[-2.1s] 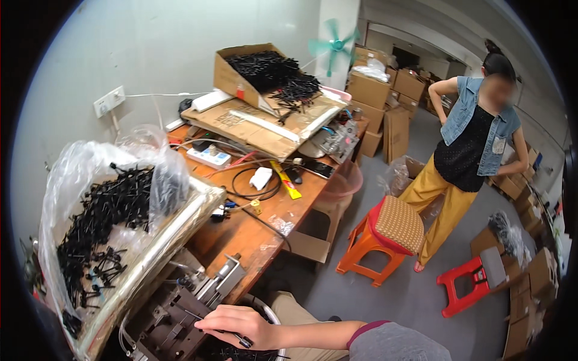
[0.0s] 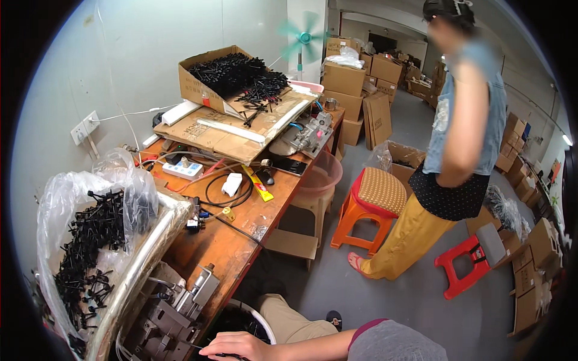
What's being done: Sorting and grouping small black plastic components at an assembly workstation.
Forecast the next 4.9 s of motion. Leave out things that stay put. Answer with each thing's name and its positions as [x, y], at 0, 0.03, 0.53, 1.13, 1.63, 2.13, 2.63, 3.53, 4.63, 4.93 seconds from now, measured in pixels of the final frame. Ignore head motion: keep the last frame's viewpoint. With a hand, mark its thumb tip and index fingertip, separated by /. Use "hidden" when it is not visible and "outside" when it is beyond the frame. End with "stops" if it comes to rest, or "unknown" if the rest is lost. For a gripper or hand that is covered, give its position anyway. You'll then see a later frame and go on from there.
black plastic applicator wand: hidden hidden hidden outside [162, 357] [166, 339] [164, 338] [176, 349] hidden hidden
small bunch of black plastic wands: [217, 353] [218, 353] [234, 358] outside [183, 349] [127, 267] [118, 291] hidden hidden hidden
left hand: outside outside outside outside outside [195, 358]/[184, 353] [192, 357]/[182, 352] outside outside outside
right hand: [215, 358]/[204, 350] [214, 358]/[204, 350] [215, 353]/[206, 347] outside [181, 346]/[162, 338] [131, 257]/[114, 260] [148, 291]/[135, 293] [272, 337]/[268, 335] [286, 354]/[281, 347] [285, 357]/[282, 350]

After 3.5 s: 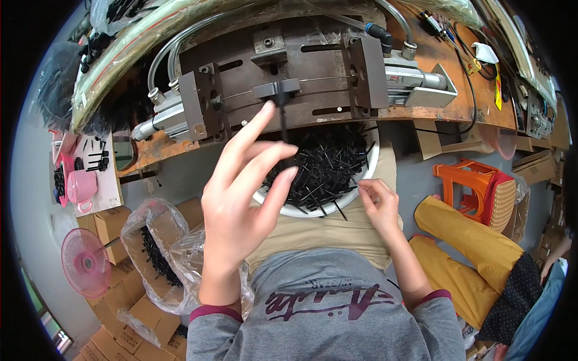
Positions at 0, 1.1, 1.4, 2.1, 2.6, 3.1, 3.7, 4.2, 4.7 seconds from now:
bundle of black plastic wands: hidden hidden [301, 211] [285, 233] [291, 235] [296, 241] [286, 231] [275, 220] [301, 215]
black plastic applicator wand: hidden hidden hidden [331, 221] [331, 221] [332, 225] [298, 212] hidden hidden
left hand: [283, 168]/[282, 150] [303, 208]/[296, 193] [305, 207]/[303, 197] [310, 230]/[308, 218] [315, 232]/[317, 219] [319, 240]/[319, 230] [302, 228]/[306, 221] [302, 221]/[293, 206] [319, 207]/[316, 182]
right hand: [362, 190]/[362, 184] [351, 218]/[356, 208] [347, 219]/[353, 210] [360, 208]/[352, 201] [360, 212]/[355, 206] [356, 213]/[350, 206] [345, 190]/[348, 180] [344, 188]/[350, 185] [351, 190]/[355, 186]

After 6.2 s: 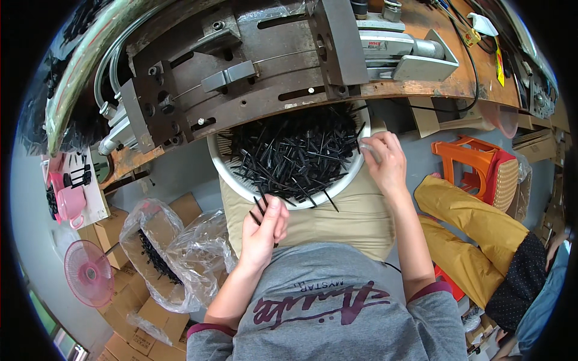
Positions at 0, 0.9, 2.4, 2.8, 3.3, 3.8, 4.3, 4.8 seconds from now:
bundle of black plastic wands: [261, 211] [261, 213] [286, 237] [291, 240] [273, 231] [284, 225] [279, 229] [262, 222]
black plastic applicator wand: [356, 138] [356, 145] [303, 216] hidden hidden hidden hidden hidden
black plastic applicator wand: hidden hidden hidden hidden [345, 129] [314, 204] [310, 212] hidden
left hand: [273, 200]/[285, 209] [266, 199]/[279, 193] [303, 221]/[313, 216] [305, 235]/[311, 249] [286, 215]/[299, 219] [316, 214]/[322, 205] [310, 219]/[319, 211] [260, 197]/[272, 201]
right hand: [366, 151]/[365, 142] [358, 157]/[364, 141] [376, 137]/[376, 133] [341, 113]/[345, 106] [342, 130]/[345, 119] [327, 245]/[321, 240] [326, 251]/[316, 244] [355, 180]/[357, 166]

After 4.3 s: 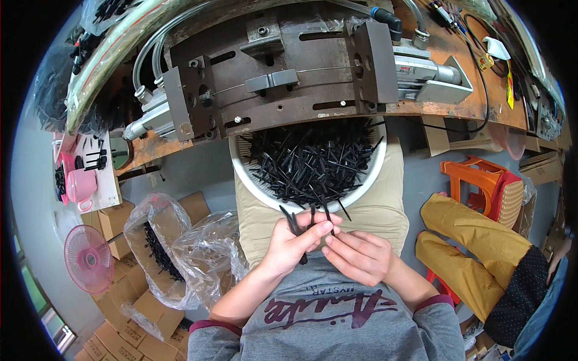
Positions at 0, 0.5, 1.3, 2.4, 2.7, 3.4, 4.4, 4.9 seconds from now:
bundle of black plastic wands: [296, 231] [281, 223] [292, 217] [300, 235] [298, 235] [309, 231] [291, 230] [289, 226]
black plastic applicator wand: hidden hidden hidden hidden [340, 168] [345, 225] hidden hidden
black plastic applicator wand: hidden hidden hidden hidden hidden hidden [331, 178] [326, 206]
left hand: [327, 224]/[336, 217] [282, 199]/[292, 203] [316, 213]/[310, 187] [313, 226]/[320, 240] [311, 223]/[318, 238] [322, 230]/[332, 225] [305, 218]/[312, 221] [304, 211]/[312, 207]
right hand: [339, 256]/[331, 248] [370, 191]/[373, 177] [366, 199]/[367, 193] [344, 174]/[345, 166] [349, 172]/[349, 167] [367, 216]/[368, 207] [340, 178]/[339, 171] [340, 210]/[339, 204]

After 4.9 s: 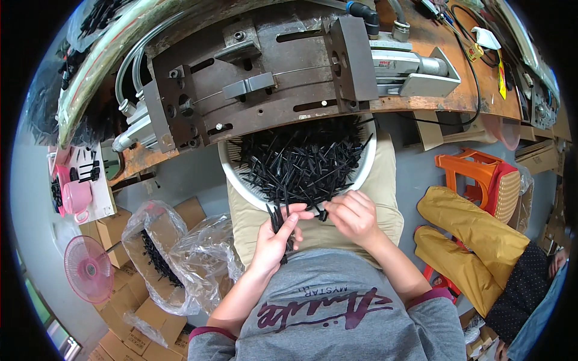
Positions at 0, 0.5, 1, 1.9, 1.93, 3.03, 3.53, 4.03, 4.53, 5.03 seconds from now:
bundle of black plastic wands: [281, 228] [297, 232] [290, 238] [283, 239] [282, 239] [305, 237] [302, 244] [283, 238] stops
black plastic applicator wand: [317, 207] [328, 214] [314, 220] hidden hidden hidden hidden hidden hidden hidden
black plastic applicator wand: hidden [364, 146] [364, 146] [363, 148] [363, 148] [355, 219] [323, 221] hidden hidden hidden
left hand: [295, 212]/[303, 208] [321, 240]/[321, 228] [313, 235]/[317, 226] [293, 229]/[302, 236] [292, 229]/[300, 236] [332, 230]/[340, 216] [321, 240]/[328, 236] [292, 227]/[298, 236] [287, 224]/[300, 239] [283, 225]/[293, 238]
right hand: [331, 210]/[330, 204] [330, 233]/[327, 227] [354, 208]/[353, 203] [372, 136]/[375, 131] [372, 136]/[375, 131] [377, 195]/[374, 188] [382, 174]/[382, 167] [361, 169]/[360, 159] [353, 165]/[354, 160] [351, 165]/[352, 162]

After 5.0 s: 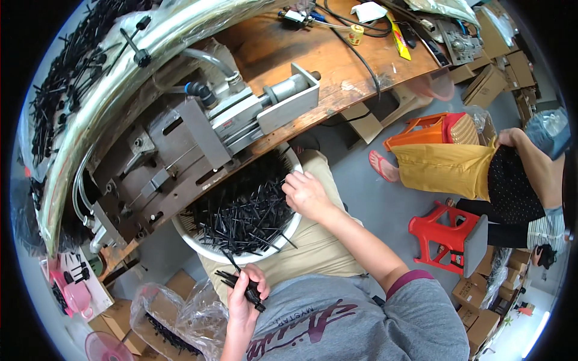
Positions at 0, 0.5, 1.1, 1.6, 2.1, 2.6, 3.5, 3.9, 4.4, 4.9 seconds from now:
bundle of black plastic wands: [244, 285] [244, 287] [244, 287] [249, 269] [246, 271] [242, 272] [262, 296] [252, 293] [251, 266] [246, 271]
pair of black plastic wands: hidden hidden [307, 196] [295, 227] [282, 250] [269, 272] hidden hidden hidden hidden
black plastic applicator wand: hidden hidden hidden hidden hidden hidden hidden [283, 164] [287, 220] [261, 263]
left hand: [240, 273]/[254, 281] [239, 272]/[252, 281] [245, 272]/[258, 277] [262, 254]/[268, 242] [260, 251]/[263, 243] [250, 255]/[258, 253] [278, 295]/[281, 292] [261, 284]/[266, 284] [262, 250]/[265, 243] [252, 255]/[258, 255]
right hand: [289, 197]/[289, 194] [289, 197]/[289, 195] [322, 202]/[321, 197] [302, 241]/[295, 241] [287, 262]/[276, 260] [282, 269]/[277, 260] [281, 164]/[272, 156] [288, 168]/[282, 160] [299, 230]/[294, 223] [297, 245]/[294, 234]

